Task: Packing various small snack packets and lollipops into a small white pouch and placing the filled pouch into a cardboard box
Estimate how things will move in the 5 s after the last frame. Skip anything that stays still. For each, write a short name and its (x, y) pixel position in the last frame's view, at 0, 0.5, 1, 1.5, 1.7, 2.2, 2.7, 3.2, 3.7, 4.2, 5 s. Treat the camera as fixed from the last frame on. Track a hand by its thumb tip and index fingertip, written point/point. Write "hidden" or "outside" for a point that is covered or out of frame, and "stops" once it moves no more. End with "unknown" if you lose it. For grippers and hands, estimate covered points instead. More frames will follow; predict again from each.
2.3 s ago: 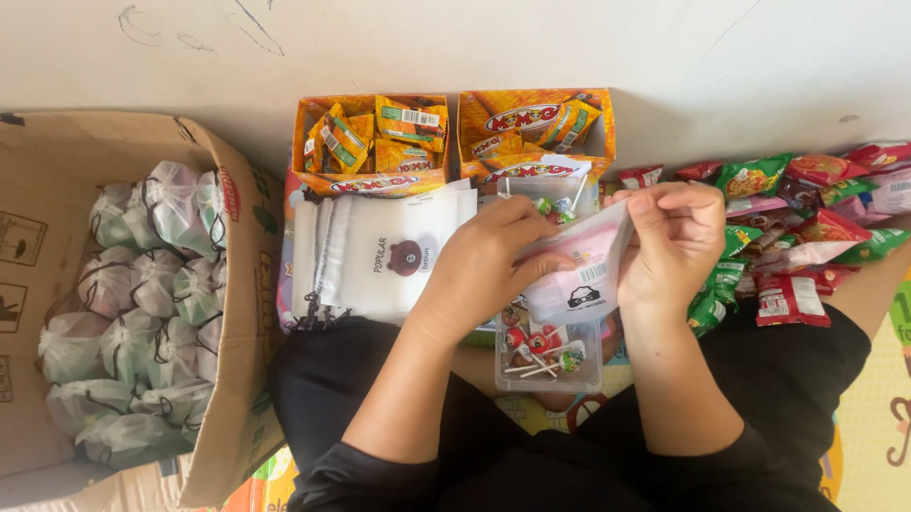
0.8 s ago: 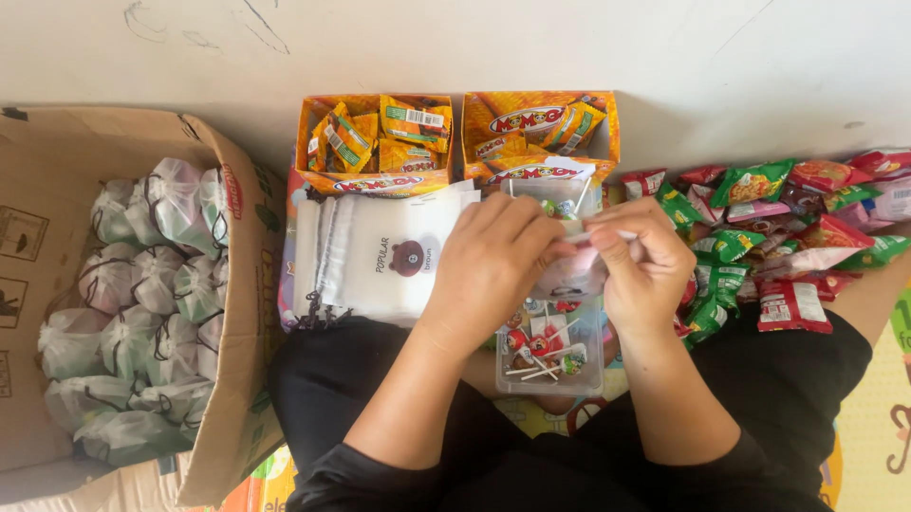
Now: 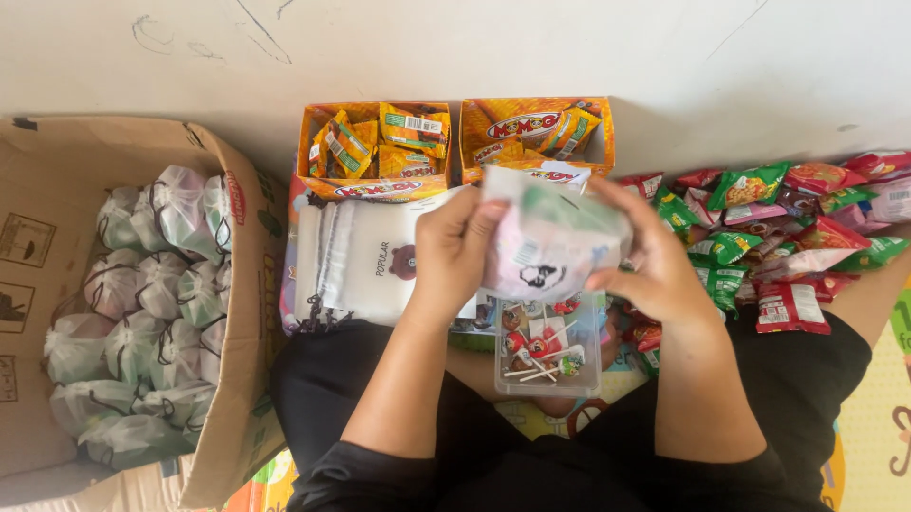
white drawstring pouch with bear print: (552, 239) (537, 224) (543, 225) (559, 254) (576, 258) (566, 212) (522, 180) (531, 183) (536, 188) (415, 153) (16, 181)
left hand: (492, 204)/(499, 214) (455, 185)/(464, 205) (461, 182)/(478, 191) (493, 185)/(509, 185) (511, 195)/(523, 191) (569, 218)/(541, 187) (526, 172)/(471, 156) (518, 175)/(488, 158) (507, 169)/(489, 160) (413, 200)/(337, 146) (67, 202)/outside
right hand: (576, 282)/(588, 186) (609, 217)/(617, 200) (636, 211)/(636, 193) (611, 300)/(635, 170) (585, 296)/(617, 191) (579, 226)/(583, 179) (601, 209)/(598, 193) (584, 218)/(587, 215) (572, 230)/(576, 230) (605, 228)/(601, 212) (608, 228)/(607, 217)

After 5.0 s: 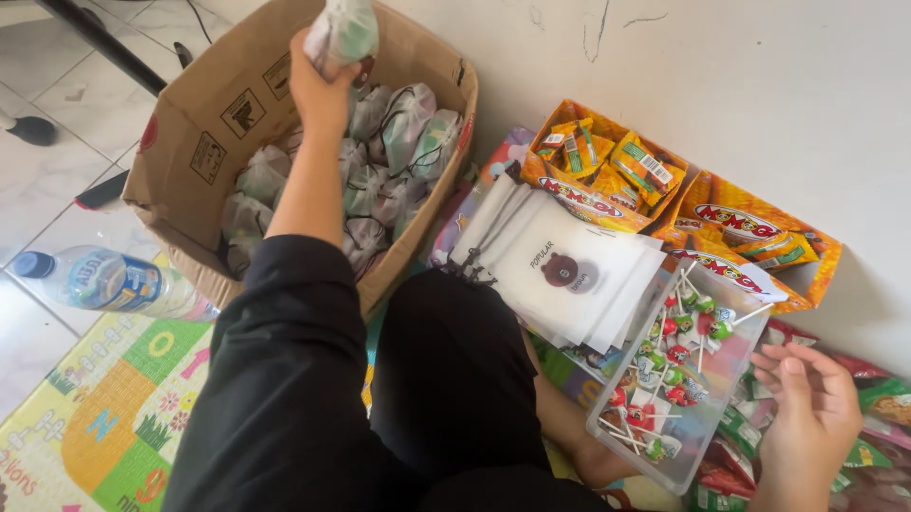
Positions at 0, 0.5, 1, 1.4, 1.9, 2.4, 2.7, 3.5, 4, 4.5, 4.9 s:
white drawstring pouch with bear print: (343, 34) (403, 90) stops
green Garuda Rosta packet: outside outside outside (878, 398) outside (895, 340) (849, 352) (758, 313) (748, 311) (761, 293) (761, 293)
pink Hello Panda packet: hidden hidden hidden hidden hidden hidden hidden (768, 394) (768, 394) (791, 368) (737, 356)
left hand: (354, 67)/(321, 32) (369, 117)/(350, 51) (752, 298)/(801, 232) (771, 381)/(804, 340) (769, 388)/(830, 344) (786, 380)/(782, 302) (767, 366)/(743, 327) (700, 321)/(735, 262) (708, 321)/(720, 262) (779, 403)/(843, 350) (753, 358)/(759, 320)
right hand: (791, 359)/(793, 350) (808, 372)/(805, 365) outside (806, 403)/(831, 412) (885, 390)/(893, 401) (787, 368)/(797, 349) (766, 359)/(770, 347) (785, 398)/(786, 393) (776, 401)/(764, 393) (856, 413)/(834, 382) (772, 371)/(799, 352)

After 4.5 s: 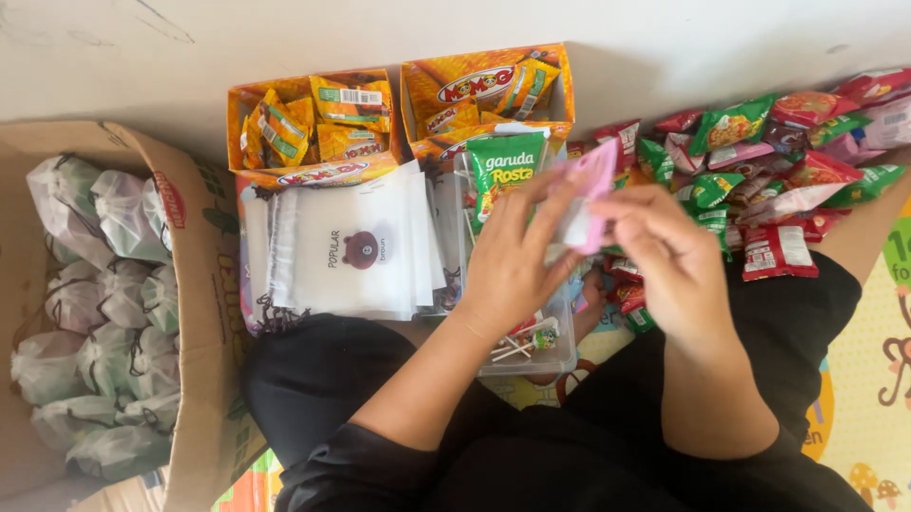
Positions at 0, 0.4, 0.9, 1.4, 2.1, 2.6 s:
pink Hello Panda packet: (589, 195) (551, 213) (513, 210) (520, 212) (509, 221) (509, 199)
orange Momogi snack packet: (528, 88) (528, 88) (528, 88) (513, 88) (512, 170) (516, 214)
left hand: (583, 245)/(575, 175) (538, 223)/(525, 182) (497, 216)/(483, 183) (507, 214)/(485, 175) (487, 208)/(464, 161) (508, 250)/(490, 227)
right hand: (623, 222)/(596, 203) (565, 219)/(574, 184) (534, 197)/(548, 156) (534, 94)/(505, 61) (538, 181)/(530, 172) (516, 244)/(513, 229)

